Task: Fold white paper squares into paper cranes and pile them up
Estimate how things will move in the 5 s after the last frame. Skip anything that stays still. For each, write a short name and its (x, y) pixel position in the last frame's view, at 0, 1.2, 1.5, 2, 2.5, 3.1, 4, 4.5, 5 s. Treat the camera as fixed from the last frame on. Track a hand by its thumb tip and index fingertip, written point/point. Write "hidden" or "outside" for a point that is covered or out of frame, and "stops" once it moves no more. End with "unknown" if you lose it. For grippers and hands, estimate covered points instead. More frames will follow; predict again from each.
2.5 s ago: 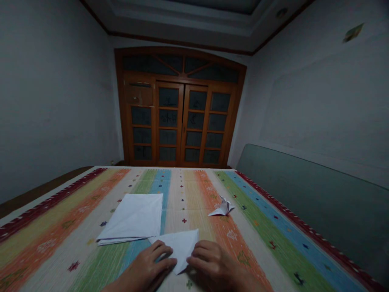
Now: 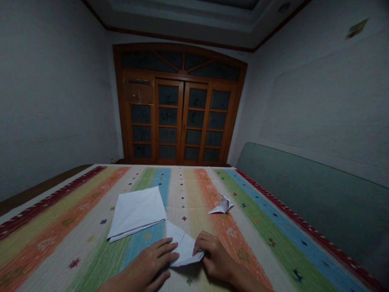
folded white origami paper: (182, 247) (187, 238) (185, 242) (181, 245) (181, 245) (182, 242) (180, 242) (182, 249) (185, 251)
left hand: (166, 274)/(181, 260) (170, 249)/(177, 242) (173, 270)/(183, 241) (175, 272)/(184, 240) (174, 273)/(185, 242) (171, 255)/(180, 244) (165, 255)/(177, 238) (175, 249)/(175, 230) (164, 257)/(181, 233)
right hand: (204, 259)/(195, 259) (201, 235)/(196, 223) (201, 246)/(190, 227) (188, 272)/(181, 237) (183, 272)/(181, 235) (188, 255)/(180, 244) (191, 252)/(180, 242) (191, 236)/(185, 229) (198, 245)/(187, 233)

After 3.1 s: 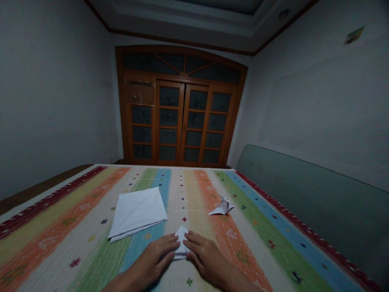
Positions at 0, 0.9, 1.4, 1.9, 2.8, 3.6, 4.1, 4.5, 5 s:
folded white origami paper: (182, 243) (180, 243) (182, 250) (185, 252) (180, 256) (179, 249) (182, 246) stops
left hand: (171, 256)/(180, 244) (165, 256)/(177, 238) (176, 249)/(175, 231) (164, 258)/(182, 234) (174, 275)/(181, 239) (170, 267)/(178, 243) (168, 265)/(178, 239) (171, 267)/(177, 230) (169, 262)/(175, 230)
right hand: (188, 256)/(180, 244) (191, 253)/(180, 243) (191, 237)/(185, 230) (197, 247)/(187, 234) outside/(178, 246) (192, 281)/(176, 274) (192, 264)/(184, 241) (190, 263)/(185, 233) (191, 271)/(187, 235)

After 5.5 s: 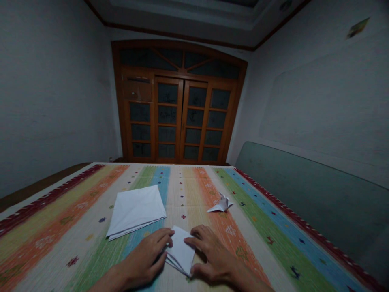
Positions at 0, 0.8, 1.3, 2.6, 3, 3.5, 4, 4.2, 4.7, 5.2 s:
folded white origami paper: (181, 250) (179, 257) (179, 258) (178, 257) (178, 257) (181, 254) (180, 249) (180, 248) (179, 244) (179, 244)
left hand: (163, 255)/(172, 250) (167, 273)/(178, 258) (169, 262)/(174, 260) (162, 252)/(171, 249) (161, 251)/(172, 248) (161, 265)/(175, 253) (166, 271)/(177, 260) (169, 273)/(178, 262) (174, 265)/(181, 264) (169, 254)/(174, 256)
right hand: (187, 281)/(183, 243) (188, 272)/(185, 262) (188, 267)/(187, 262) (194, 253)/(186, 251) (194, 254)/(184, 251) (199, 246)/(188, 244) (193, 251)/(186, 248) (187, 272)/(184, 262) (188, 261)/(183, 264) (187, 264)/(185, 260)

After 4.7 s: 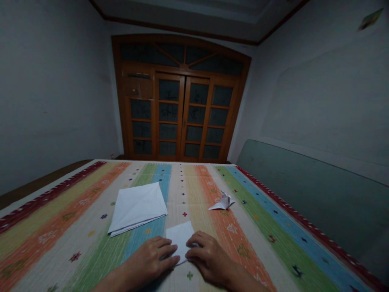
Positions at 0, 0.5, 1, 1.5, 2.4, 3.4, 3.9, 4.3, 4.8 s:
left hand: (175, 262)/(182, 260) (170, 251)/(176, 253) (174, 242)/(172, 250) (172, 244)/(176, 250) (175, 247)/(180, 244) (172, 246)/(181, 226) (173, 253)/(186, 232) (173, 256)/(184, 232) (170, 247)/(183, 231)
right hand: (189, 258)/(185, 261) (189, 261)/(187, 257) (192, 248)/(189, 250) (193, 249)/(190, 247) (195, 249)/(186, 230) (195, 250)/(183, 239) (199, 257)/(183, 241) (197, 255)/(181, 248) (203, 257)/(191, 256)

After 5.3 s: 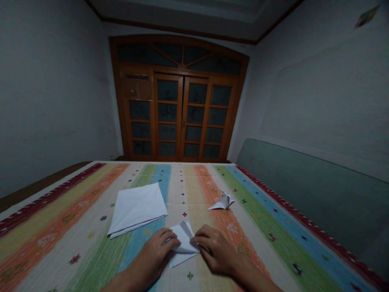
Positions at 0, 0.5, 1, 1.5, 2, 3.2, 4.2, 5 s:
folded white origami paper: (183, 243) (184, 245) (182, 246) (184, 248) (185, 251) (184, 254) (183, 254) (177, 256)
left hand: (171, 249)/(182, 247) (166, 254)/(177, 261) (161, 265)/(176, 258) (174, 264)/(178, 259) (174, 264)/(179, 259) (170, 244)/(178, 236) (171, 242)/(173, 241) (168, 247)/(173, 232)
right hand: (200, 249)/(190, 246) (202, 247)/(190, 240) (194, 251)/(188, 245) (192, 252)/(190, 256) (187, 266)/(193, 262) (192, 242)/(189, 242) (194, 235)/(190, 228) (189, 243)/(185, 233)

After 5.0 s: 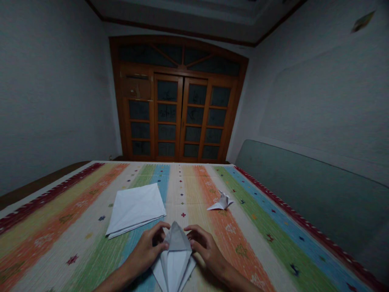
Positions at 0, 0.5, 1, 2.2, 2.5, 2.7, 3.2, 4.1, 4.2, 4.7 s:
folded white origami paper: (176, 257) (175, 258) (178, 260) (178, 264) (178, 265) (178, 267) stops
left hand: (166, 248)/(171, 233) (170, 247)/(172, 242) (172, 252)/(173, 244) (172, 253)/(174, 249) (173, 262)/(171, 255) (171, 261)/(170, 257) (168, 257)/(171, 261) (162, 262)/(168, 266) (163, 261)/(167, 267) (156, 274)/(168, 268)
right hand: (188, 243)/(183, 233) (184, 258)/(179, 244) (189, 258)/(183, 250) (184, 254)/(184, 254) (184, 254)/(183, 255) (185, 262)/(184, 255) (188, 261)/(180, 262) (190, 278)/(178, 279) (189, 275)/(180, 278) (192, 272)/(184, 277)

